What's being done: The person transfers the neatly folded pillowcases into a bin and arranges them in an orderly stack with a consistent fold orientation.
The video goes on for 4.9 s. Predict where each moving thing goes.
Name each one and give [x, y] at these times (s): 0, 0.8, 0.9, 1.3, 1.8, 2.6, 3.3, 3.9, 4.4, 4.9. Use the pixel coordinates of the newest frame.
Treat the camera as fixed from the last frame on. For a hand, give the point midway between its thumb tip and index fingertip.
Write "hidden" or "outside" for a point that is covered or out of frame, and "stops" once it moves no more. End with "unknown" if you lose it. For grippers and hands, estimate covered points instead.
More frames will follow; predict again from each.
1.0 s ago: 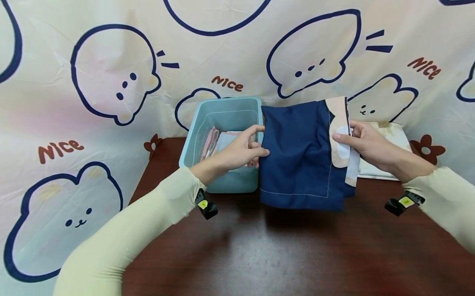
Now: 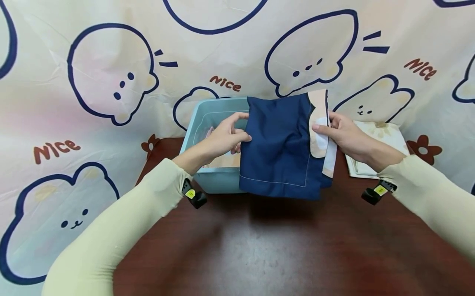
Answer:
navy blue folded pillowcase: [286, 145] [266, 140] [264, 138] [251, 135] [240, 134] [226, 129] [218, 124] [218, 131] [219, 138] [221, 138]
left hand: [247, 125] [229, 116] [227, 115] [216, 112] [205, 111] [191, 105] [185, 98] [189, 108] [192, 121] [194, 126]
right hand: [305, 122] [286, 116] [283, 113] [272, 110] [260, 107] [243, 102] [236, 99] [236, 109] [238, 114] [240, 119]

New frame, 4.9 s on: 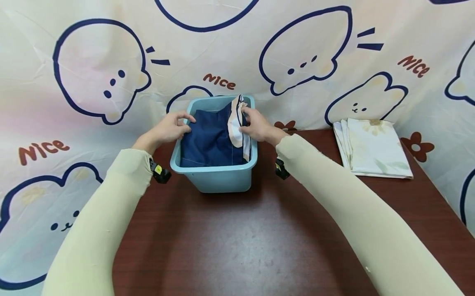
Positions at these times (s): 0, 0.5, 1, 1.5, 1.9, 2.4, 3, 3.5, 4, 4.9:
navy blue folded pillowcase: [215, 137] [215, 140] [214, 141] [220, 149] stops
left hand: [188, 125] [188, 132] [189, 134] [190, 132] [192, 132] [199, 130] [210, 132] [218, 134] [226, 138] [241, 141]
right hand: [234, 117] [232, 121] [232, 122] [229, 127] [229, 128] [229, 127] [234, 131] [239, 136] [253, 142] [278, 156]

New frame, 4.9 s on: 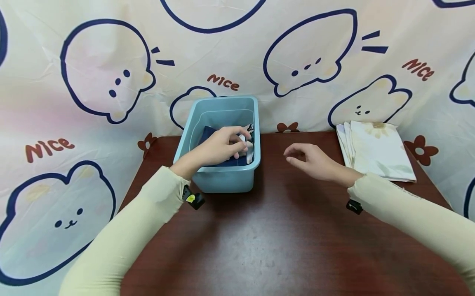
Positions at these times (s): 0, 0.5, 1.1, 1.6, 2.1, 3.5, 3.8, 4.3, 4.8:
white floral folded pillowcase: [376, 150] [376, 150] [376, 150] [376, 150] [376, 150] [376, 150] [372, 154] [363, 161] [355, 167]
left hand: [245, 142] [258, 148] [271, 155] [282, 163] [292, 174] [291, 193] stops
right hand: [281, 158] [290, 158] [301, 155] [311, 153] [322, 154] [348, 167] [343, 171] [335, 179] [326, 188]

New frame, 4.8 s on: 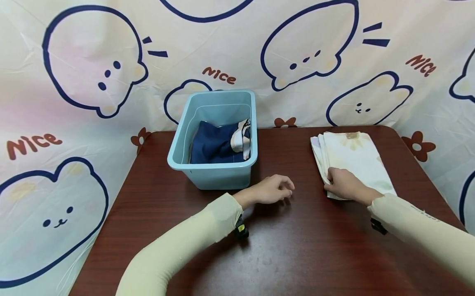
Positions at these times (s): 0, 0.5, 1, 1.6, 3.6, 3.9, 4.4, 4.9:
white floral folded pillowcase: [353, 164] [344, 172] stops
left hand: [288, 192] [289, 191] [289, 191] [292, 194] [303, 175] [304, 176] [304, 177] [307, 179]
right hand: [323, 184] [314, 193] [313, 194] [311, 191] [364, 166] [364, 167] [363, 174] [359, 176]

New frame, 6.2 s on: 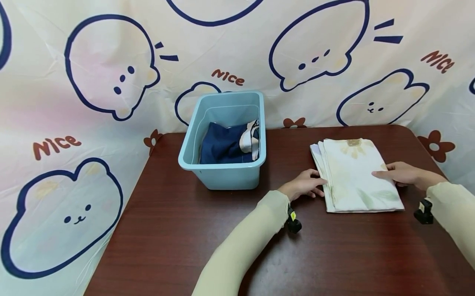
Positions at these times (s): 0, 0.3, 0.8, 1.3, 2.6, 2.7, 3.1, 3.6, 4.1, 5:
white floral folded pillowcase: [356, 174] [356, 174] [356, 176] [354, 179] [354, 180] [354, 180] [354, 180] [352, 181] [349, 180] [346, 177]
left hand: [320, 179] [320, 179] [319, 179] [323, 183] [320, 182] [320, 183] [319, 182] [316, 182] [313, 180] [311, 178]
right hand: [375, 178] [375, 178] [372, 177] [376, 181] [371, 179] [370, 180] [371, 181] [369, 182] [370, 181] [364, 176]

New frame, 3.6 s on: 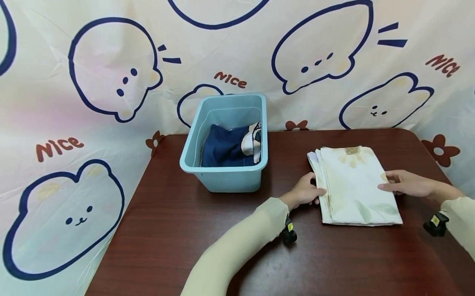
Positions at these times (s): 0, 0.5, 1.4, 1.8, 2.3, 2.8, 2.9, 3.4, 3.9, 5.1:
white floral folded pillowcase: [354, 185] [351, 184] [348, 182] [349, 180] [351, 179] [349, 177] [348, 176] [345, 174] [339, 169] [327, 157]
left hand: [318, 186] [315, 184] [313, 181] [313, 179] [314, 177] [312, 173] [311, 173] [309, 170] [302, 164] [289, 151]
right hand: [372, 186] [373, 185] [367, 180] [369, 179] [369, 175] [369, 174] [368, 173] [365, 170] [357, 163] [347, 150]

